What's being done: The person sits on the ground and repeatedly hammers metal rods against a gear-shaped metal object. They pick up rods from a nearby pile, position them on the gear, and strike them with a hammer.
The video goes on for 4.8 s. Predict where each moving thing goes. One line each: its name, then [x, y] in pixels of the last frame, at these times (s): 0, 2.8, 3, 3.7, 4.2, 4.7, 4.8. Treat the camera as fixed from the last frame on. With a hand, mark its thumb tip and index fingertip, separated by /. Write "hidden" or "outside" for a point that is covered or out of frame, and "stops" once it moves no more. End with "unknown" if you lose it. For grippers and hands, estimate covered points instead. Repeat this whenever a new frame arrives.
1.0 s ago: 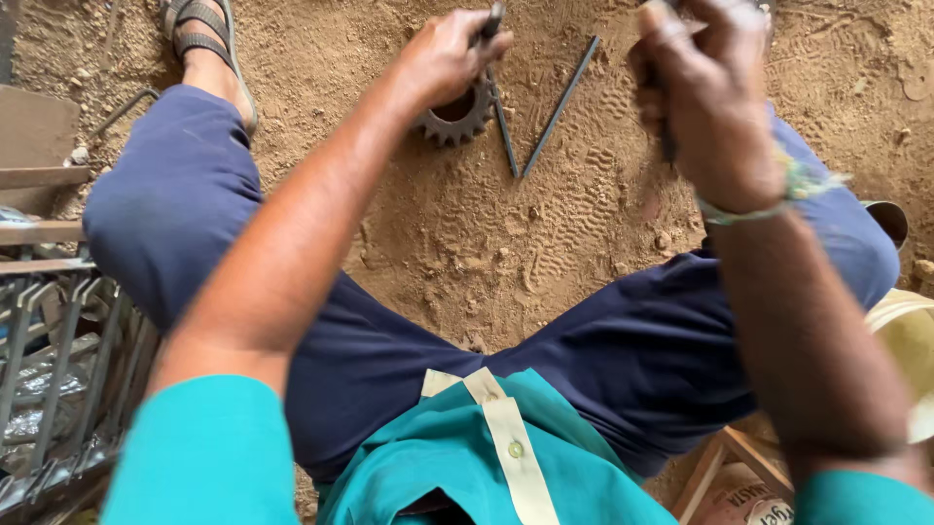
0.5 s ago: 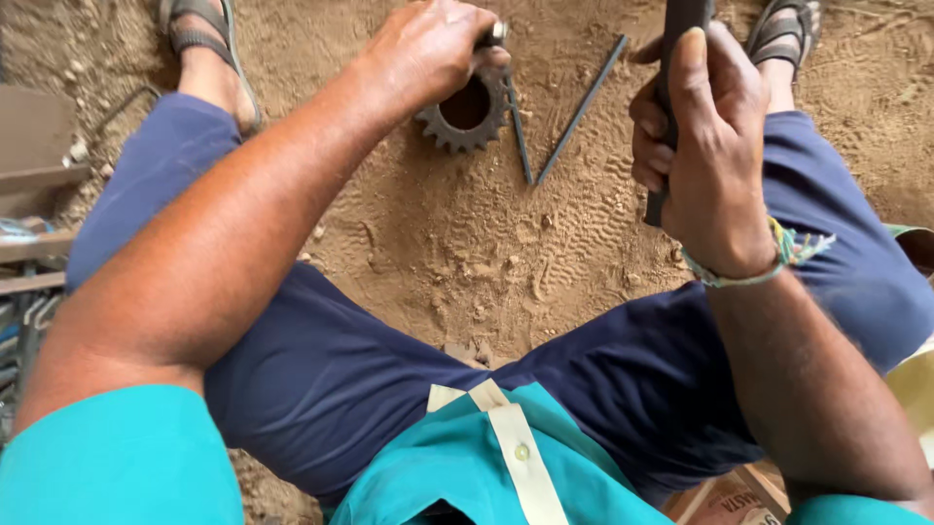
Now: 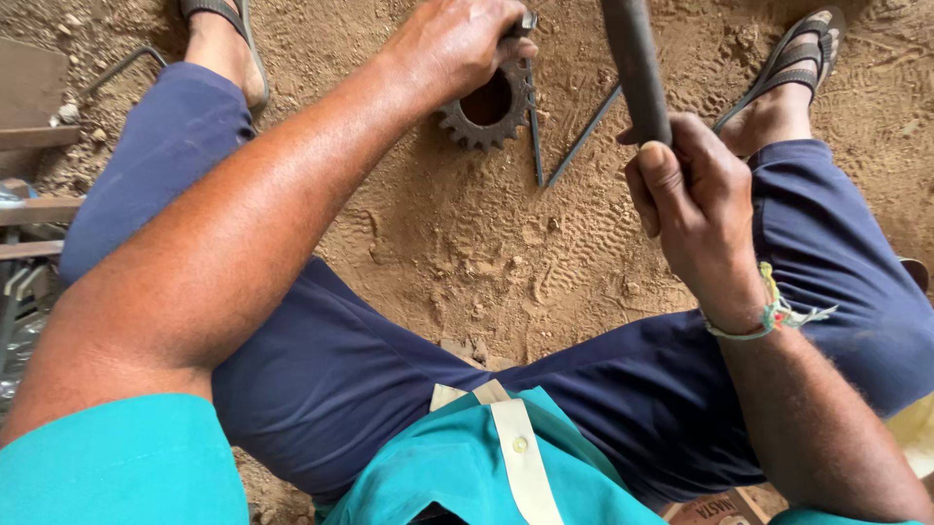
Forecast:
metal-handled hammer: [633, 51] [640, 71] [728, 73] [720, 95] [714, 96] [631, 72] [599, 93]
square metal rod: [522, 25] [507, 30] [496, 55] [465, 128] [427, 125] [426, 119] [430, 117]
left hand: [537, 50]/[514, 30] [523, 44]/[508, 25] [520, 36]/[508, 32] [460, 134]/[466, 146] [409, 154]/[419, 122] [427, 131]/[415, 124] [428, 127]/[418, 137]
right hand: [644, 144]/[627, 142] [652, 143]/[634, 151] [725, 129]/[691, 141] [727, 123]/[684, 141] [720, 123]/[679, 141] [634, 112]/[617, 131] [604, 124]/[594, 146]

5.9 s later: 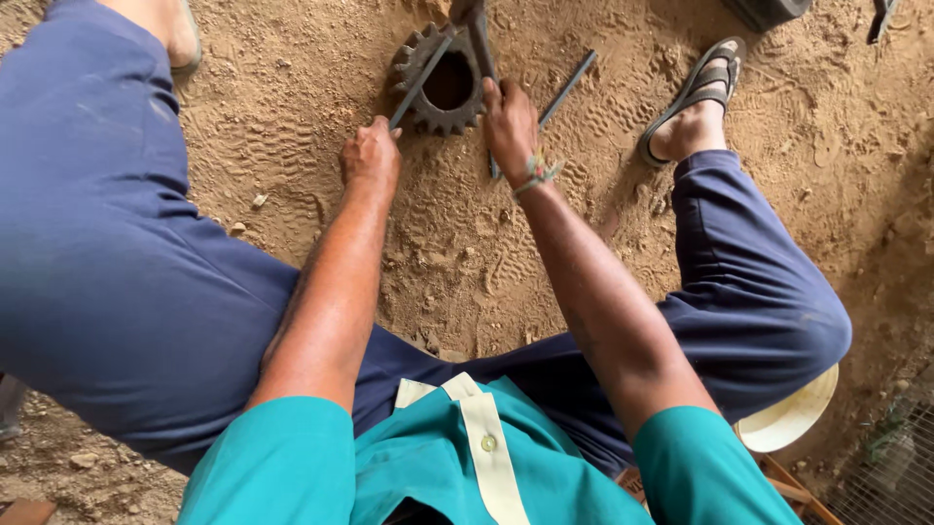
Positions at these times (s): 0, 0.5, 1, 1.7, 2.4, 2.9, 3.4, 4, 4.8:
metal-handled hammer: [483, 55] [506, 88] [503, 60] [479, 73] [488, 71] [524, 65] [523, 79] [514, 110] [519, 120]
square metal rod: [397, 120] [392, 111] [391, 110] [389, 114] [391, 114] [387, 112] [390, 111] [405, 99] [424, 79]
left hand: [384, 138]/[381, 138] [391, 123]/[386, 132] [386, 120]/[376, 112] [385, 121]/[381, 129] [383, 120]/[376, 124] [380, 113]/[373, 115] [381, 117]/[375, 127] [390, 109]/[393, 132] [425, 74]/[434, 95]
right hand: [492, 78]/[491, 89] [509, 115]/[497, 129] [507, 103]/[503, 107] [483, 107]/[487, 105] [495, 79]/[482, 101] [536, 70]/[511, 93] [533, 81]/[509, 99] [515, 121]/[502, 140] [519, 130]/[508, 148]

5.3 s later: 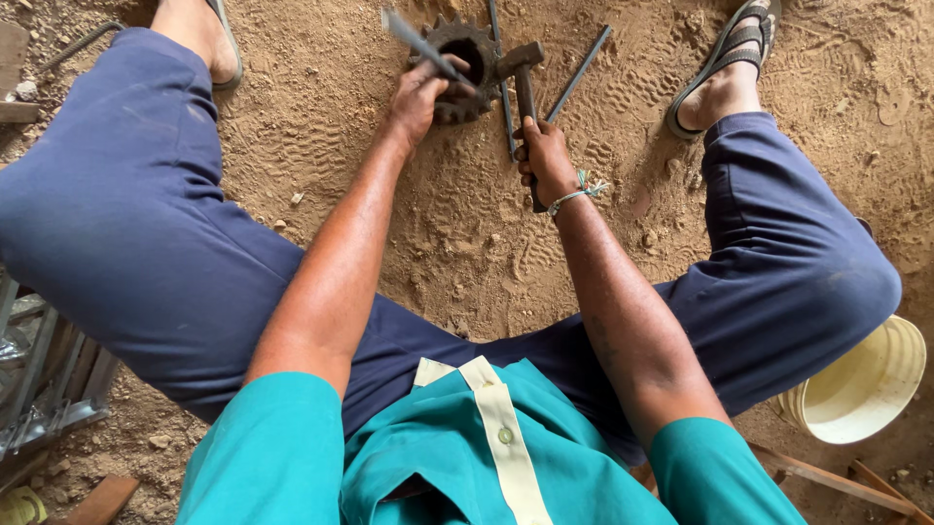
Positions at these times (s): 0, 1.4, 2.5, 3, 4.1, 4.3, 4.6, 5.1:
metal-handled hammer: [527, 109] [499, 61] [496, 66] [502, 73] [479, 40] [492, 52] [510, 65] [489, 64]
square metal rod: [433, 55] [432, 101] [433, 103] [404, 110] [408, 95] [408, 102] [403, 109] [401, 104]
left hand: [445, 76]/[466, 68] [430, 111]/[420, 110] [429, 117]/[415, 119] [414, 101]/[407, 106] [414, 93]/[407, 100] [410, 107]/[405, 120] [407, 108]/[401, 102] [397, 97]/[402, 106]
right hand: [528, 120]/[516, 138] [503, 88]/[499, 103] [502, 99]/[498, 110] [505, 103]/[506, 106] [483, 81]/[487, 85] [497, 84]/[500, 91] [512, 94]/[514, 98] [496, 94]/[501, 93]

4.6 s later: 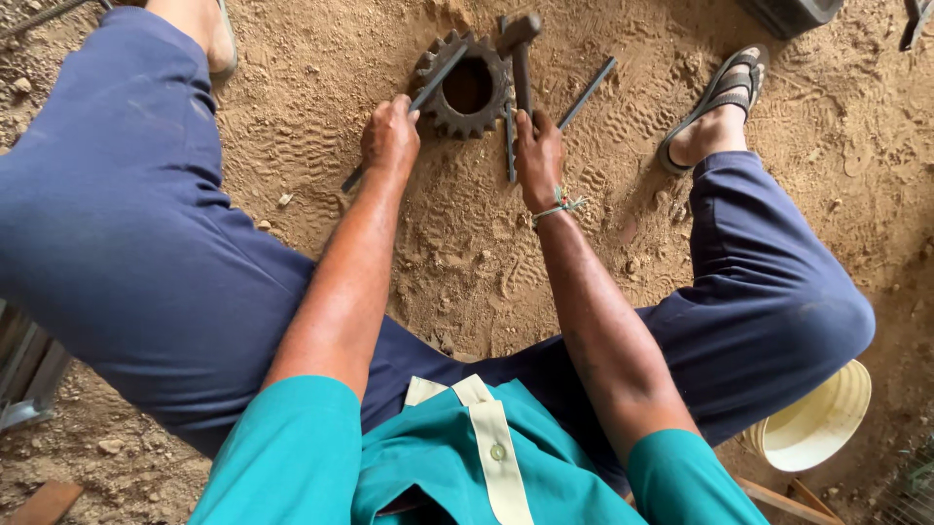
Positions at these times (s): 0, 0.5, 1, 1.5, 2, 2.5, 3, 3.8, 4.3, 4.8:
metal-handled hammer: [522, 85] [502, 81] [502, 64] [527, 62] [508, 68] [512, 55] [504, 68] [486, 77] [500, 74] [506, 75]
square metal rod: [409, 115] [409, 111] [406, 109] [411, 112] [417, 110] [413, 109] [417, 109] [416, 109] [416, 109] [415, 78]
left hand: [414, 115]/[407, 108] [406, 104]/[409, 113] [405, 104]/[408, 107] [414, 108]/[410, 122] [417, 109]/[408, 114] [414, 106]/[411, 118] [417, 106]/[412, 114] [418, 111]/[414, 122] [415, 109]/[412, 123] [429, 64]/[429, 64]
right hand: [523, 113]/[523, 116] [507, 111]/[510, 110] [505, 106]/[510, 100] [528, 98]/[528, 94] [511, 102]/[515, 99] [514, 97]/[512, 91] [505, 108]/[506, 101] [490, 113]/[494, 112] [506, 108]/[504, 114] [506, 104]/[505, 110]

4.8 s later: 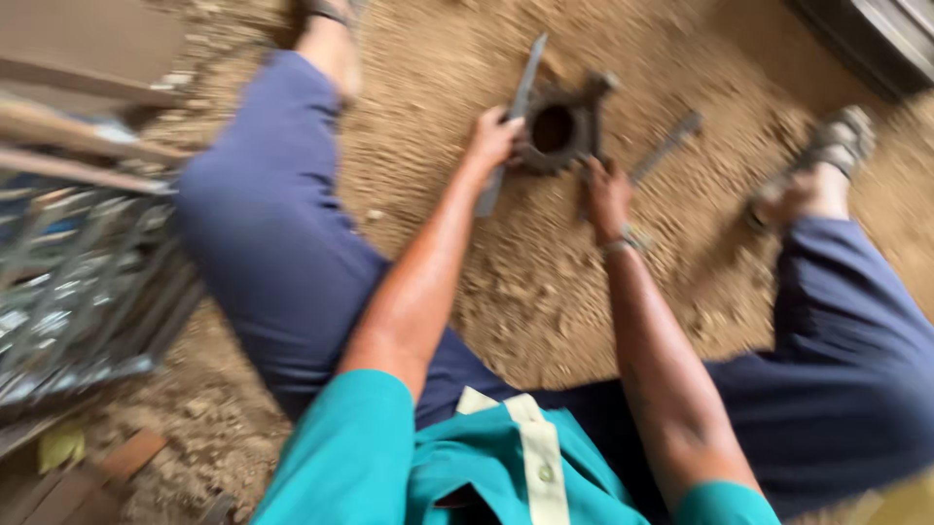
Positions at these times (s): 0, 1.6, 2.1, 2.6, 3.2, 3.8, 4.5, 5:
metal-handled hammer: [595, 131] [585, 126] [581, 130] [576, 146] [631, 146] [715, 146] outside outside
right hand: [592, 157]/[590, 162] [576, 154]/[582, 150] [574, 155]/[577, 155] [566, 170]/[576, 164] [536, 217]/[547, 212] [678, 154]/[682, 166] outside outside

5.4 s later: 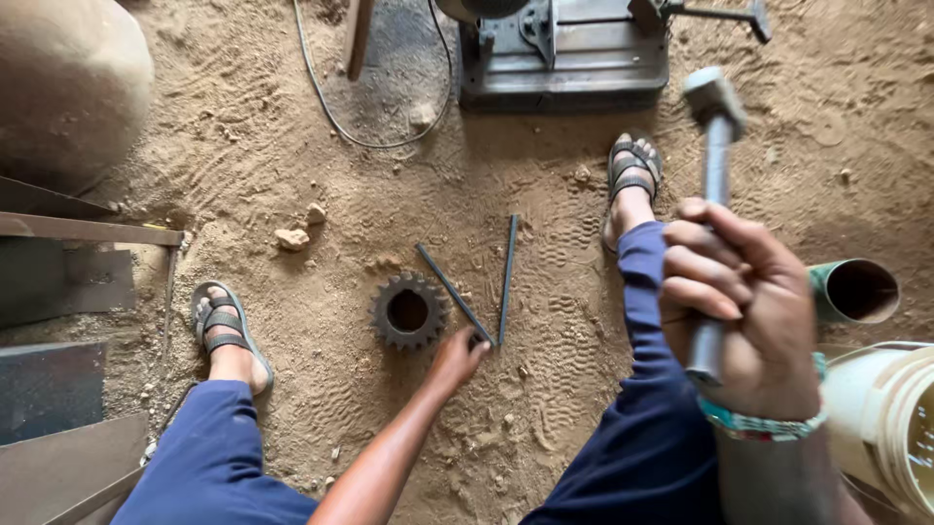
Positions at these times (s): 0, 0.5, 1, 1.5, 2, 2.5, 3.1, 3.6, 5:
metal-handled hammer: [714, 211] [764, 166] [703, 171] [637, 194] [535, 227] [485, 266] [484, 276] [470, 301] [479, 286]
square metal rod: [506, 280] [506, 280] [509, 264] [409, 234] [398, 323] [288, 260] [289, 256] [345, 287] [374, 275]
left hand: [489, 342]/[473, 326] [505, 299]/[493, 289] [519, 311]/[515, 299] [454, 308]/[439, 290] [437, 343]/[443, 347] [350, 352]/[354, 340] [335, 310]/[352, 304] [374, 329]/[390, 325] [383, 307]/[401, 318]
right hand: [724, 209]/[709, 215] [774, 162]/[759, 169] [702, 159]/[703, 178] [623, 177]/[631, 190] [513, 222]/[520, 226] [464, 263]/[475, 273] [466, 280]/[484, 289] [455, 301]/[467, 313] [461, 285]/[466, 296]

